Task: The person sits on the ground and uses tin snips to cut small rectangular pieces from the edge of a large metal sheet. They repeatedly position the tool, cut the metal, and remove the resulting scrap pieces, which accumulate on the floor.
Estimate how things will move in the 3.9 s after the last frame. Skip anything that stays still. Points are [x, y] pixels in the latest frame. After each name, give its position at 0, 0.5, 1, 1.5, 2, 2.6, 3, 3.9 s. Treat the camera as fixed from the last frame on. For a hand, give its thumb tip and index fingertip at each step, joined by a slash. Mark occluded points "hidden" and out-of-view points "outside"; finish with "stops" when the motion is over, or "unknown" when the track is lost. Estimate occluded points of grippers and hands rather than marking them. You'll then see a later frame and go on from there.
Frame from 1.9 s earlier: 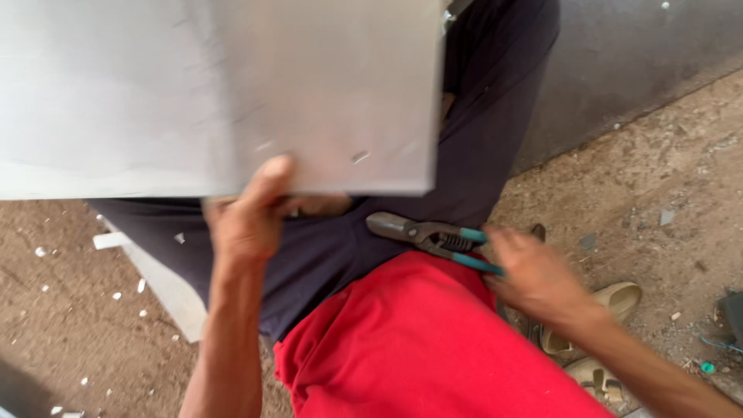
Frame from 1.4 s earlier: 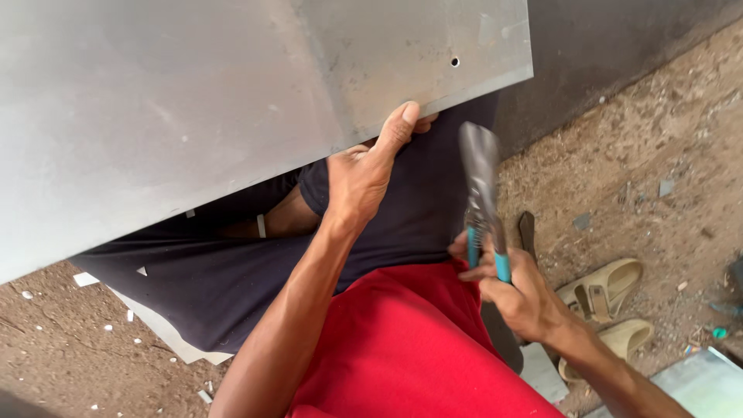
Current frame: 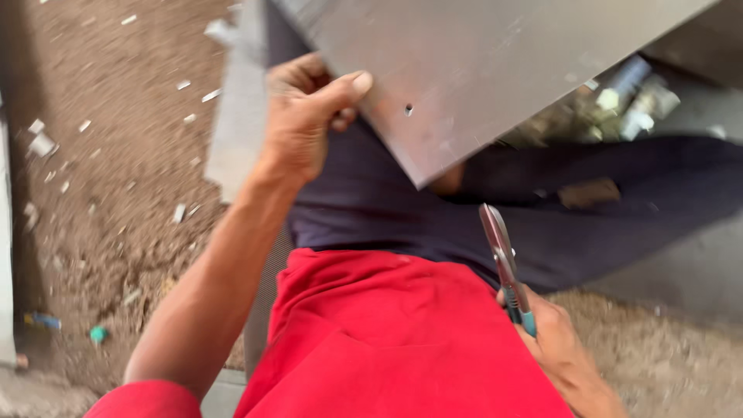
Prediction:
large metal sheet: [476, 64] [413, 46] [427, 57] [463, 63] [457, 45] [429, 28] [377, 18] [413, 12]
teal-handled tin snips: [507, 269] [436, 226] [442, 205] [453, 201] [464, 186] [505, 199] [429, 158] [478, 145]
small rectangular metal strip: hidden hidden hidden [404, 157] [418, 172] hidden hidden hidden
left hand: [376, 81]/[362, 86] [353, 153]/[361, 149] [360, 151]/[369, 151] [407, 171]/[406, 173] [424, 195]/[417, 194] [397, 147]/[402, 169] [296, 125]/[304, 93] [295, 72]/[311, 90]
right hand: [508, 322]/[498, 299] [451, 282]/[439, 250] [460, 263]/[451, 249] [474, 244]/[470, 239] [494, 241]/[495, 236] [518, 249]/[510, 246] [474, 217]/[452, 191] [531, 209]/[509, 188]

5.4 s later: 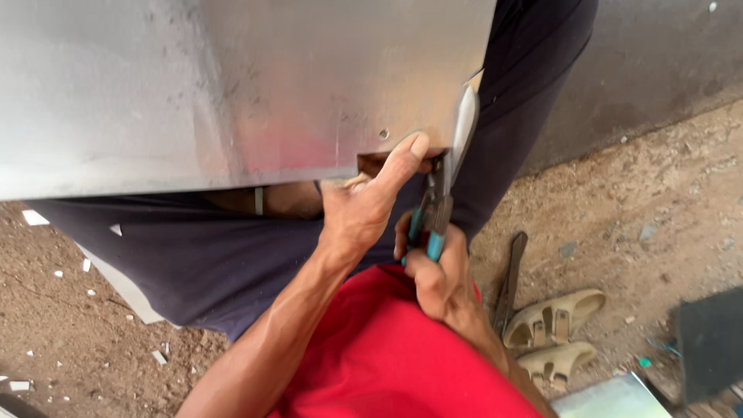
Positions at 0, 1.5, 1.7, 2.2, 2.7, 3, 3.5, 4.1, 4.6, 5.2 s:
large metal sheet: [244, 91] [152, 140] [220, 123] outside outside [73, 38] [94, 63] [231, 86] [238, 77] [240, 90]
teal-handled tin snips: [442, 186] [403, 270] [404, 305] stops
small brown metal marking gauge: [409, 149] [409, 149] [409, 149] [409, 149] [410, 155] [411, 158] [412, 164] [549, 128] [613, 147] [452, 165]
left hand: [426, 133]/[422, 119] outside [136, 244]/[161, 246] unknown
right hand: [414, 258]/[399, 240] [443, 310]/[456, 284] [436, 330]/[445, 292] [288, 221]/[284, 225] [531, 205]/[525, 201] [564, 192]/[558, 182] [441, 203]/[440, 172] [575, 155]/[591, 139] [647, 154]/[632, 135] [497, 168]/[503, 149]

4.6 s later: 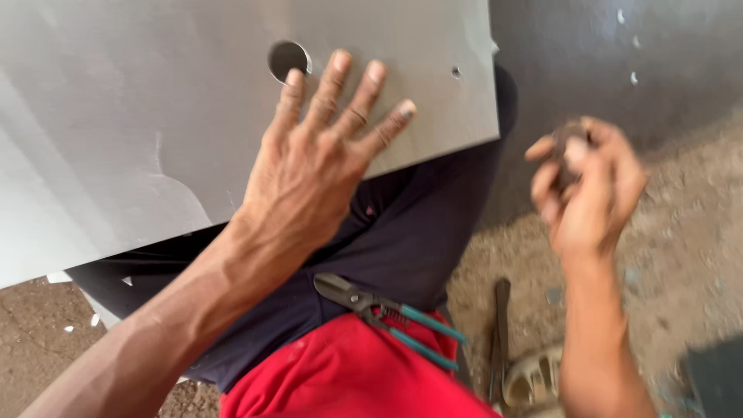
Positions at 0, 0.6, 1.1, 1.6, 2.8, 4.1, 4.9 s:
large metal sheet: [226, 110] [227, 119] [217, 128] [283, 148] [124, 252] [197, 163] [140, 150]
teal-handled tin snips: [381, 312] [381, 312] [381, 312] [388, 304] [251, 280] [371, 224] [352, 194]
small brown metal marking gauge: [567, 153] [413, 175] [477, 184] [417, 196] stops
left hand: [348, 159]/[414, 104] [355, 161]/[419, 98] [359, 207]/[415, 114] [322, 190]/[338, 167] [116, 326]/[124, 309] [320, 185]/[323, 175] [321, 201]/[325, 196]
right hand: [572, 148]/[560, 134] [415, 159]/[420, 144] [473, 172]/[477, 161] [445, 341]/[443, 311] [333, 302]/[339, 293] [372, 302]/[358, 282] [364, 250]/[364, 232]

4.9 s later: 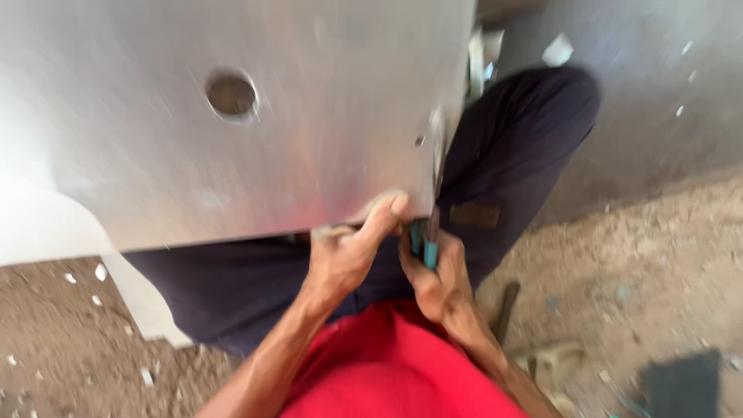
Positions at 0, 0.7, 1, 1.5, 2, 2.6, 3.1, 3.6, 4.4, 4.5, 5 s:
large metal sheet: [226, 122] [90, 47] [62, 19] [220, 20] [261, 25] [184, 89] [199, 183] [186, 192] [220, 168] [208, 161] [229, 131]
teal-handled tin snips: [431, 203] [474, 250] [485, 242] [477, 226] [488, 194] [451, 252] [333, 265] [326, 255] [429, 272] [450, 269] [434, 232]
small rectangular metal strip: hidden hidden hidden hidden hidden hidden hidden [263, 246] [324, 261] [340, 260] hidden
left hand: [399, 205]/[398, 199] [420, 172]/[416, 148] [368, 219]/[366, 189] [454, 139]/[451, 131] [459, 145]/[455, 136] [378, 174]/[380, 165] [277, 258]/[259, 222] [267, 259]/[251, 225] [303, 266]/[303, 243] [303, 235]/[311, 224] [396, 166]/[405, 156]
right hand: [424, 256]/[421, 237] [463, 291]/[454, 281] [466, 282]/[453, 273] [428, 287]/[408, 251] [429, 270]/[417, 256] [464, 299]/[446, 282] [455, 275]/[427, 246] [448, 257]/[449, 245] [494, 300]/[485, 292] [494, 313]/[476, 295] [425, 296]/[411, 274]

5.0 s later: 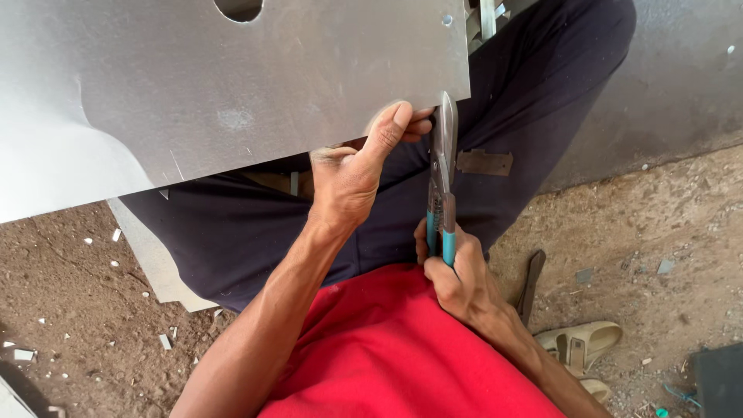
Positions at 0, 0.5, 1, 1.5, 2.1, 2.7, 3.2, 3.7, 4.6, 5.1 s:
large metal sheet: [221, 87] [210, 79] [239, 93] [229, 100] [202, 104] [234, 77] [217, 95] [200, 103] [152, 207] [166, 194]
teal-handled tin snips: [442, 188] [453, 181] [400, 212] [388, 163] [404, 143] [458, 208] [439, 188] [338, 245] [118, 280] [136, 232]
left hand: [400, 120]/[411, 112] [323, 125]/[342, 111] [274, 144]/[297, 143] [280, 130]/[303, 119] [384, 88]/[390, 74] [443, 69]/[437, 70] [352, 203]/[338, 158] outside [172, 230]/[205, 205] [231, 157]/[246, 139]
right hand: [436, 267]/[421, 245] [444, 257]/[428, 245] [471, 272]/[446, 243] [489, 218]/[481, 210] [398, 247]/[389, 229] [471, 268]/[461, 255] [453, 240]/[441, 229] [424, 259]/[416, 252] [364, 222]/[346, 205] [359, 240]/[349, 207]

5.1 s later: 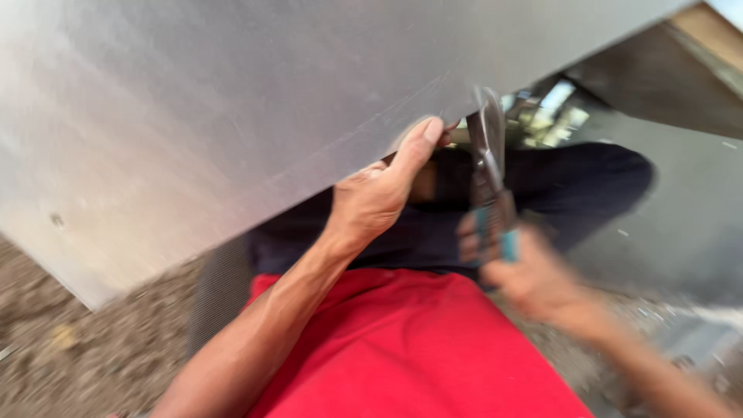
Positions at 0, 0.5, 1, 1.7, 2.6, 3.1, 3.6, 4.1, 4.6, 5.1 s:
large metal sheet: [261, 104] [276, 101] [246, 87] [314, 51] [442, 49] [448, 53] [437, 61] [469, 83] [483, 96] [500, 101]
teal-handled tin snips: [491, 186] [555, 184] [507, 273] [604, 324] [604, 324] [604, 324] [604, 324] [495, 309] [543, 294] [566, 261]
small brown metal marking gauge: [545, 240] [545, 240] [545, 240] [557, 243] [565, 217] [618, 254] [599, 157] [545, 247] stops
left hand: [427, 131]/[429, 121] [489, 134]/[488, 123] [494, 127]/[474, 111] [124, 259]/[192, 215] [551, 192]/[531, 202] [550, 198]/[531, 221] [529, 202]/[513, 221] [500, 180]/[485, 170] [581, 202]/[561, 203] [585, 205]/[575, 203]
right hand: [479, 263]/[456, 226] [461, 252]/[453, 249] [499, 307]/[496, 306] [545, 241]/[553, 232] [611, 207]/[606, 198] [665, 266]/[644, 254] [645, 170]/[631, 166] [500, 355]/[522, 317] [511, 339]/[498, 311] [540, 318]/[521, 301]

